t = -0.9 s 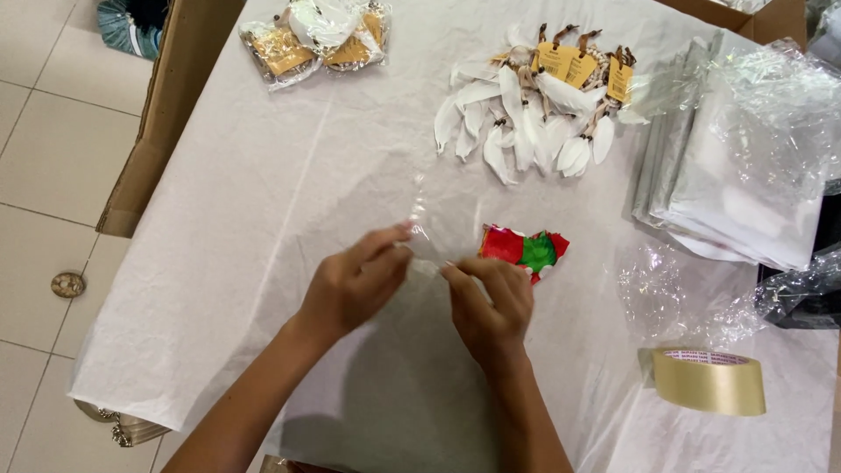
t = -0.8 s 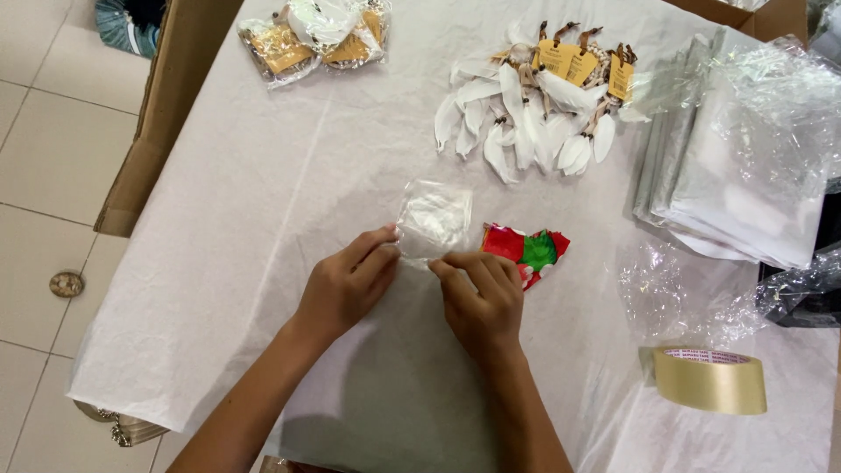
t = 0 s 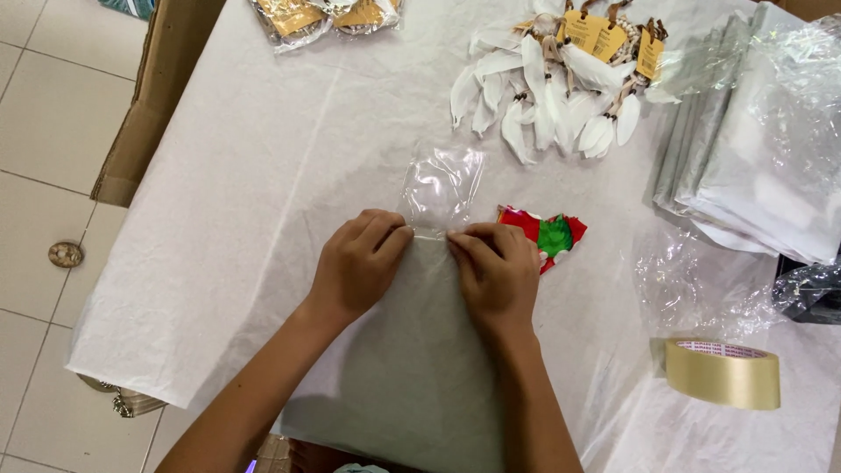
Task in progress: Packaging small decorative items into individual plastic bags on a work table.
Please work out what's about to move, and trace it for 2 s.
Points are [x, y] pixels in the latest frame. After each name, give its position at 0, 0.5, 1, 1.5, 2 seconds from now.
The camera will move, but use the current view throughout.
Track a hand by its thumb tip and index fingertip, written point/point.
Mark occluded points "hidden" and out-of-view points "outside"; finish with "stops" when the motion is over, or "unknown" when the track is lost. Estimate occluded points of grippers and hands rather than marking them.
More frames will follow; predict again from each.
left hand: [405, 232]/[404, 235] [406, 231]/[402, 232] [406, 234]/[396, 236] [396, 237]/[398, 232] [407, 237]/[422, 228]
right hand: [454, 241]/[452, 237] [453, 237]/[454, 235] [457, 238]/[471, 234] [459, 240]/[469, 233] [462, 239]/[441, 228]

